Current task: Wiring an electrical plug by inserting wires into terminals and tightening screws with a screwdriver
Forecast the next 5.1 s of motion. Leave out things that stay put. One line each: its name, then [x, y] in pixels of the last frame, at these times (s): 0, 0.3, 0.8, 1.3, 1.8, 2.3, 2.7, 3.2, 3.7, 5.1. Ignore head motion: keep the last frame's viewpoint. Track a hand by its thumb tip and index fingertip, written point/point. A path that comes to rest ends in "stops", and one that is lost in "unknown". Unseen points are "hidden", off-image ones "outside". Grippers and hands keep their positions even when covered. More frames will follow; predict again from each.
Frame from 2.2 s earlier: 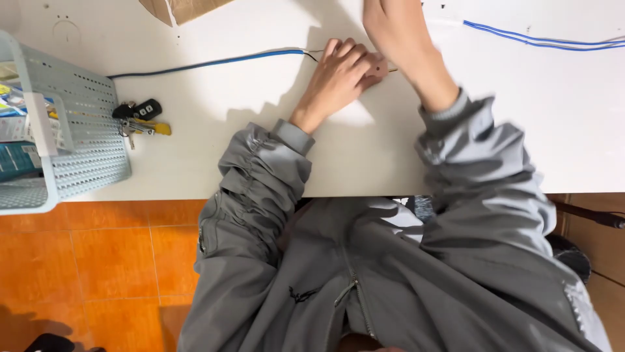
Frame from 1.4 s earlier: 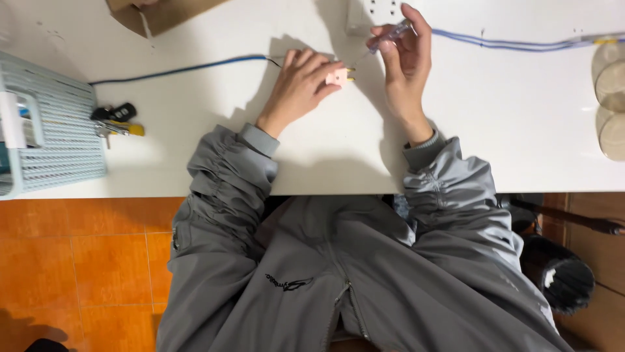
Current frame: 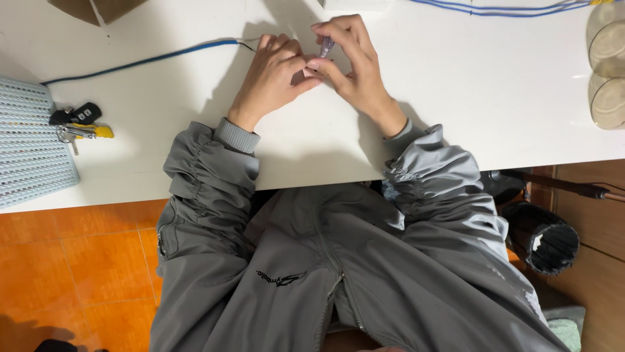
clear-handled tester screwdriver: [325, 48] [324, 57] [325, 62] [327, 61] [329, 60] [333, 59] [330, 60] [329, 63] [330, 60] [352, 49]
right hand: [312, 57]/[316, 28] [319, 56]/[313, 47] [319, 66]/[311, 43] [323, 65]/[313, 44] [323, 65]/[315, 37] [324, 64]/[320, 35] [323, 68]/[319, 41] [321, 68]/[317, 42] [321, 67]/[320, 38] [355, 45]/[354, 15]

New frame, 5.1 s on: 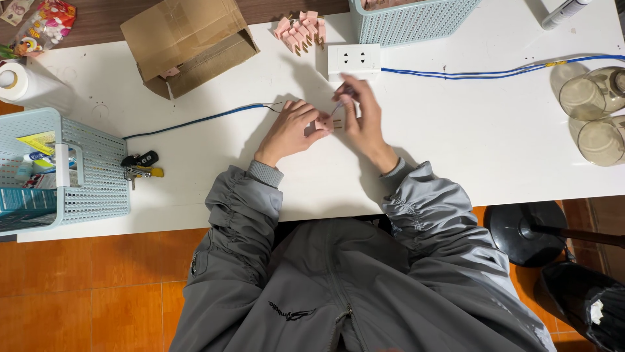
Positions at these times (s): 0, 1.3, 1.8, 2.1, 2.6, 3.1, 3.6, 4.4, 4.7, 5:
clear-handled tester screwdriver: [343, 99] [362, 123] [359, 124] [355, 115] [353, 112] [353, 123] stops
pink plug base: [324, 125] [290, 89] [284, 87] [282, 87] [311, 110] [320, 125] stops
pink plug cover: [325, 124] [290, 88] [284, 86] [282, 87] [310, 109] [320, 124] [318, 128] [322, 127] [320, 125] [318, 123]
brass plug pin: [338, 120] [299, 81] [293, 78] [291, 77] [323, 104] hidden hidden hidden hidden hidden
left hand: [328, 132]/[320, 122] [277, 81]/[284, 76] [272, 81]/[279, 75] [270, 80]/[278, 74] [306, 98]/[309, 87] [311, 106]/[312, 98] [309, 103]/[311, 99] [317, 125]/[317, 108] [317, 134]/[321, 111] [315, 136]/[320, 108]
right hand: [345, 96]/[341, 75] [328, 131]/[325, 131] [326, 127]/[320, 122] [316, 118]/[313, 110] [321, 120]/[324, 95] [322, 135]/[325, 118] [321, 140]/[322, 122] [322, 138]/[322, 121] stops

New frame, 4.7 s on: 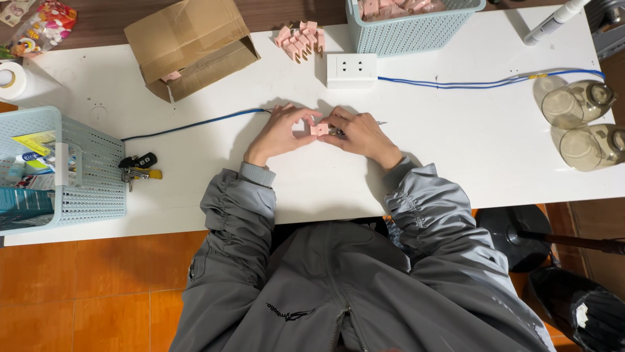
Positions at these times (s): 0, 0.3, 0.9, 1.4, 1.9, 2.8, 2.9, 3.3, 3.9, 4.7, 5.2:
clear-handled tester screwdriver: [348, 130] [349, 130] [370, 115] [357, 94] [352, 94] [332, 106] [330, 110] [327, 111] [328, 109] [331, 109] [372, 79]
pink plug cover: [319, 129] [318, 128] [339, 108] stops
left hand: [316, 138]/[321, 116] [314, 140]/[319, 114] [319, 140]/[320, 118] [323, 136]/[321, 124] [324, 136]/[320, 128] [325, 135]/[318, 127] [325, 136]/[318, 129] [321, 132]/[314, 123] [322, 132]/[312, 128] [323, 131]/[315, 126] [317, 113]/[312, 106]
right hand: [321, 141]/[321, 124] [321, 139]/[320, 122] [341, 116]/[343, 98] [352, 100]/[347, 81] [345, 97]/[350, 79] [335, 109]/[332, 88] [330, 112]/[326, 94] [327, 110]/[318, 100] [326, 113]/[321, 96] [328, 114]/[324, 93] [372, 78]/[381, 70]

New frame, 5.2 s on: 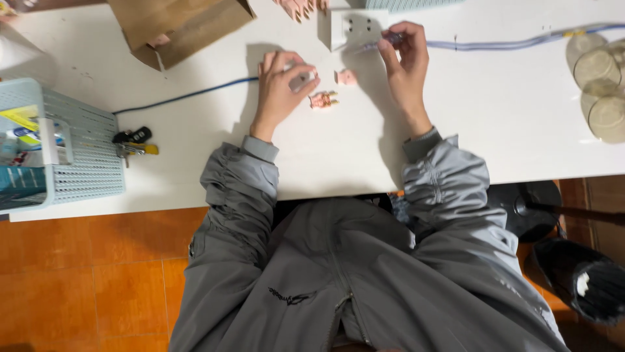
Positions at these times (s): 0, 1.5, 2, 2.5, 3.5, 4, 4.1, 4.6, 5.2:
clear-handled tester screwdriver: [382, 42] [351, 55] stops
blue and black cable: [195, 93] [196, 94] [196, 96] [209, 106] stops
left hand: [319, 82]/[313, 74] [268, 77]/[263, 77] [282, 73]/[280, 81] [320, 86]/[315, 88] [321, 89]/[314, 95] [318, 85]/[311, 93] stops
right hand: [382, 40]/[392, 31] [347, 80]/[352, 65] [340, 76]/[343, 68] [327, 84]/[328, 81] [327, 87]/[331, 85] [323, 96]/[325, 89] [323, 97]/[325, 91] [324, 96]/[328, 98] [324, 95]/[330, 95]

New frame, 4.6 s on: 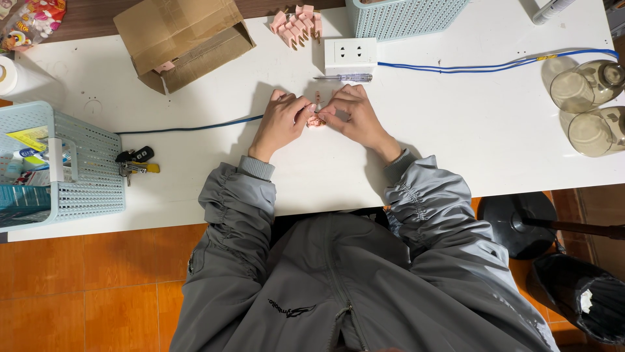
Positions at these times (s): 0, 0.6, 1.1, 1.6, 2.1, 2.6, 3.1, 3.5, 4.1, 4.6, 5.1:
left hand: [313, 106]/[306, 114] [310, 106]/[305, 113] [312, 126]/[309, 117] [310, 119]/[311, 115] [312, 111]/[313, 113] [312, 113]/[312, 114] [312, 111]/[314, 112] [313, 111]/[314, 115] [313, 119]/[309, 116] [301, 103]/[294, 114] [303, 105]/[298, 113]
right hand: [319, 115]/[323, 116] [319, 114]/[325, 114] [326, 119]/[331, 113] [324, 119]/[330, 114] [322, 117]/[325, 112] [320, 114]/[321, 111] [319, 112]/[319, 110] [320, 113]/[318, 110] [319, 112]/[320, 108] [324, 106]/[324, 102] [323, 105]/[324, 102]

